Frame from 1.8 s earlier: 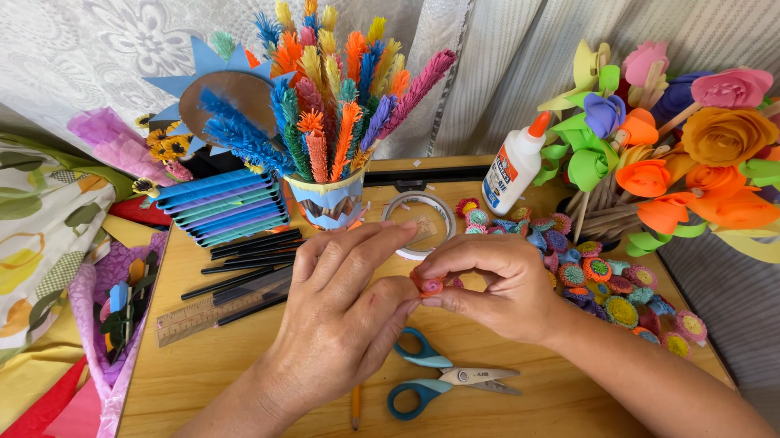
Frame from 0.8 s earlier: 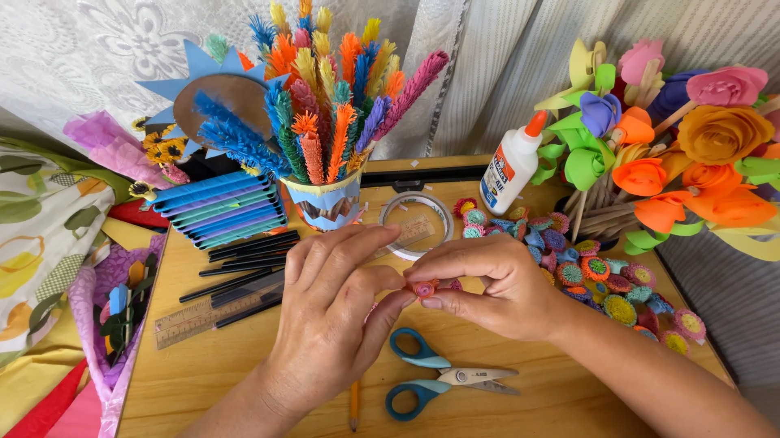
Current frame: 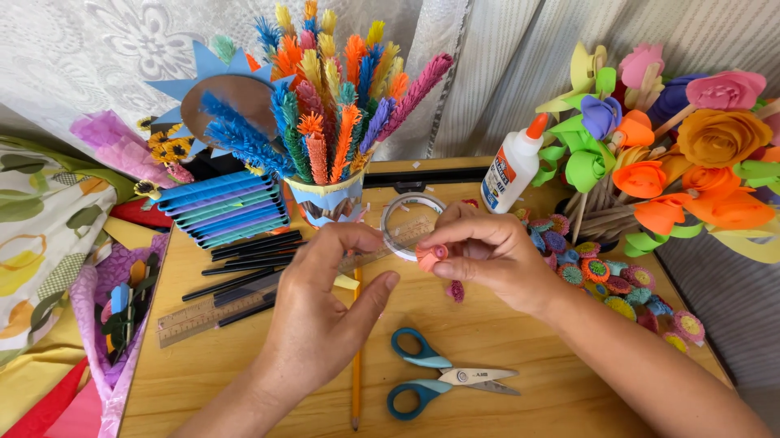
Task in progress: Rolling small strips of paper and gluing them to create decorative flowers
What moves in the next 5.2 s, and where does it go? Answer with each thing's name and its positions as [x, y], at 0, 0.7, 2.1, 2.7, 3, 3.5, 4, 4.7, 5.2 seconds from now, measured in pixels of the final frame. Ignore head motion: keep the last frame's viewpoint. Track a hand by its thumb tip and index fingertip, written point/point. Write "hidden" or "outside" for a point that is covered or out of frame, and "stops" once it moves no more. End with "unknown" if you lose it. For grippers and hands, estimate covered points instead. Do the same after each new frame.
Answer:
orange and pink paper flower: [431, 257] [416, 279] [413, 264] [410, 264] [424, 243] [425, 238] [419, 241] [418, 241] [411, 255]
left hand: [389, 274]/[376, 252] [417, 291]/[408, 260] [404, 284]/[393, 248] [408, 282]/[395, 246] [401, 274]/[386, 276] [396, 266]/[393, 272] [396, 268]/[380, 274] [396, 266]/[396, 237] [406, 271]/[409, 253]
right hand: [435, 269]/[422, 244] [428, 291]/[414, 265] [431, 266]/[416, 256] [421, 266]/[417, 257] [437, 239]/[432, 228] [438, 235]/[436, 225] [432, 238]/[427, 227] [422, 255]/[422, 235] [421, 264]/[416, 250]

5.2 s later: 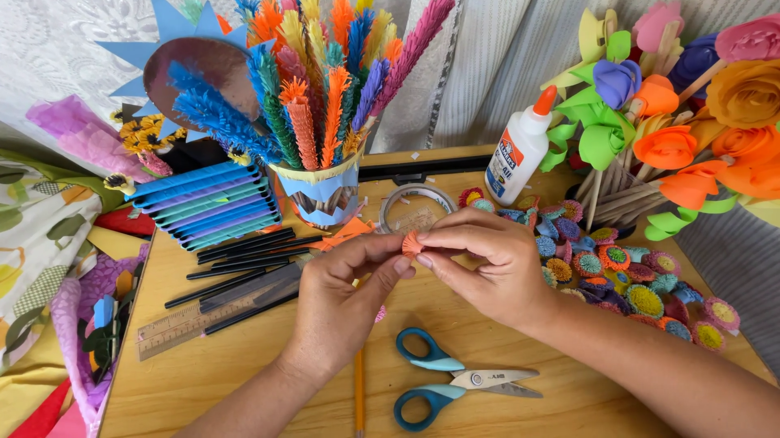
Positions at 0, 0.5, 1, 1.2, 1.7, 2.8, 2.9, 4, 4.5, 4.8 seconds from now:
orange and pink paper flower: [412, 245] [415, 250] [416, 255] [418, 256] [418, 255] [412, 264] [412, 264] [425, 253] [422, 260] [421, 264]
left hand: [408, 262]/[410, 243] [399, 256]/[405, 250] [404, 259]/[400, 252] [406, 261]/[405, 258] [406, 263]/[400, 255] [405, 267]/[404, 246] [404, 268]/[403, 246] [409, 276]/[403, 242] [411, 269]/[409, 256] [399, 270]/[407, 265]
right hand: [423, 253]/[418, 237] [419, 274]/[411, 229] [413, 277]/[415, 218] [413, 276]/[417, 215] [418, 268]/[428, 206] [419, 269]/[405, 243] [417, 270]/[405, 243] [424, 259]/[428, 244] [423, 265]/[426, 250] [415, 284]/[416, 247]

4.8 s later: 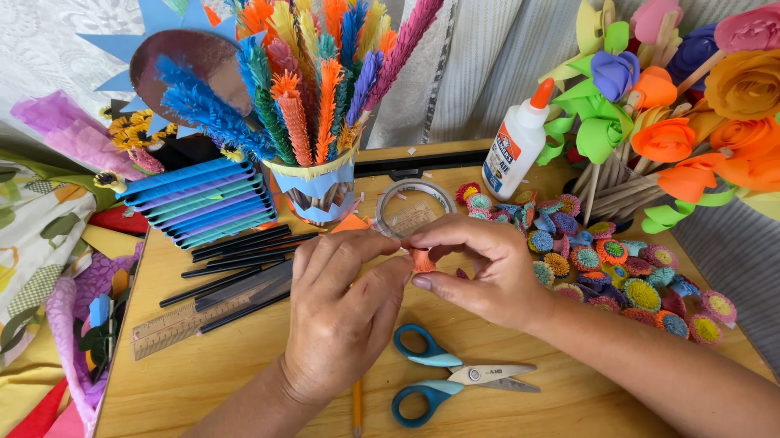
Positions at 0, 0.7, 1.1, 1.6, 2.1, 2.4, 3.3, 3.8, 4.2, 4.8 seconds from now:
orange and pink paper flower: [420, 260] [411, 255] [410, 264] [406, 263] [418, 227] [422, 224] [422, 232] [405, 243] stops
left hand: [399, 266]/[406, 261] [395, 258]/[395, 255] [392, 255]/[395, 256] [387, 255]/[395, 248] [394, 281]/[406, 226] [413, 303]/[408, 218] [419, 320]/[412, 223] [402, 262]/[406, 221] [406, 267]/[407, 228] [406, 265]/[412, 232]
right hand: [414, 280]/[416, 242] [417, 271]/[416, 248] [428, 264]/[417, 253] [417, 268]/[407, 249] [431, 248]/[428, 220] [430, 239]/[428, 217] [431, 244]/[428, 230] [415, 257]/[406, 232] [415, 260]/[407, 241] [417, 257]/[411, 245]

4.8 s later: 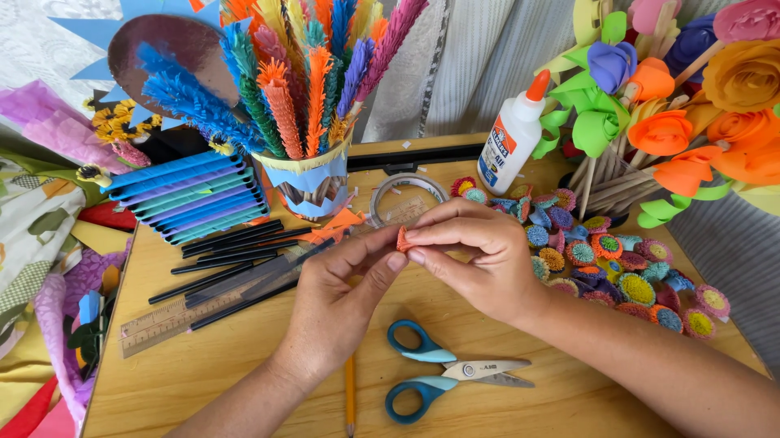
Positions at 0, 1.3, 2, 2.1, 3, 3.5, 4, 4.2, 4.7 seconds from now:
orange and pink paper flower: [403, 240] [406, 258] [398, 264] [398, 265] [402, 257] [400, 247] [402, 250] [404, 255] [475, 212]
left hand: [401, 260]/[407, 226] [389, 254]/[403, 256] [411, 276]/[404, 270] [412, 277]/[403, 274] [383, 259]/[397, 248] [392, 251]/[399, 244] [396, 255]/[403, 248] [399, 258]/[408, 254] [402, 265]/[403, 253]
right hand: [412, 251]/[406, 239] [404, 263]/[396, 245] [399, 273]/[391, 258] [399, 273]/[391, 257] [407, 263]/[396, 233] [412, 253]/[401, 233] [412, 246]/[403, 238] [406, 251]/[405, 248] [476, 204]/[472, 196]

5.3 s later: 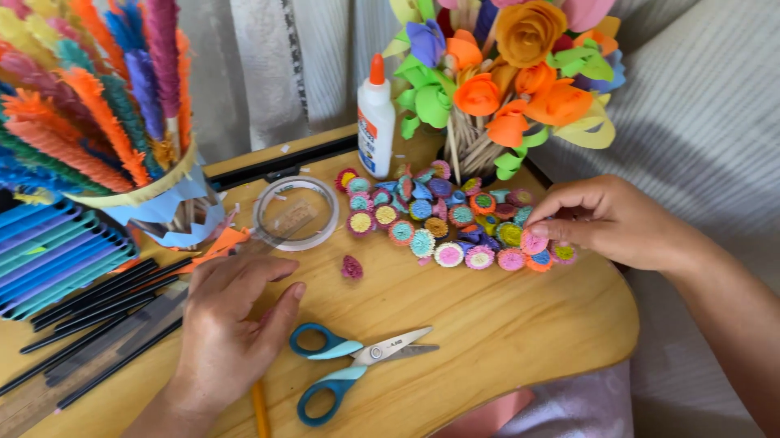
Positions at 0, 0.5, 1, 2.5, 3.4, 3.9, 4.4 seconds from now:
orange and pink paper flower: [534, 241] [548, 282] [544, 285] [541, 289] [555, 298] [551, 302] [534, 293]
left hand: [296, 287]/[291, 270] [296, 287]/[294, 271] [295, 285]/[295, 272] [301, 291]/[303, 283] [303, 293]/[305, 286] [256, 268]/[262, 254] [218, 267]/[232, 263]
right hand: [537, 229]/[525, 235] [551, 270]/[538, 276] [548, 251]/[538, 240] [562, 316]/[536, 275] [559, 349]/[556, 247] [553, 318]/[547, 290] [510, 329]/[509, 298]

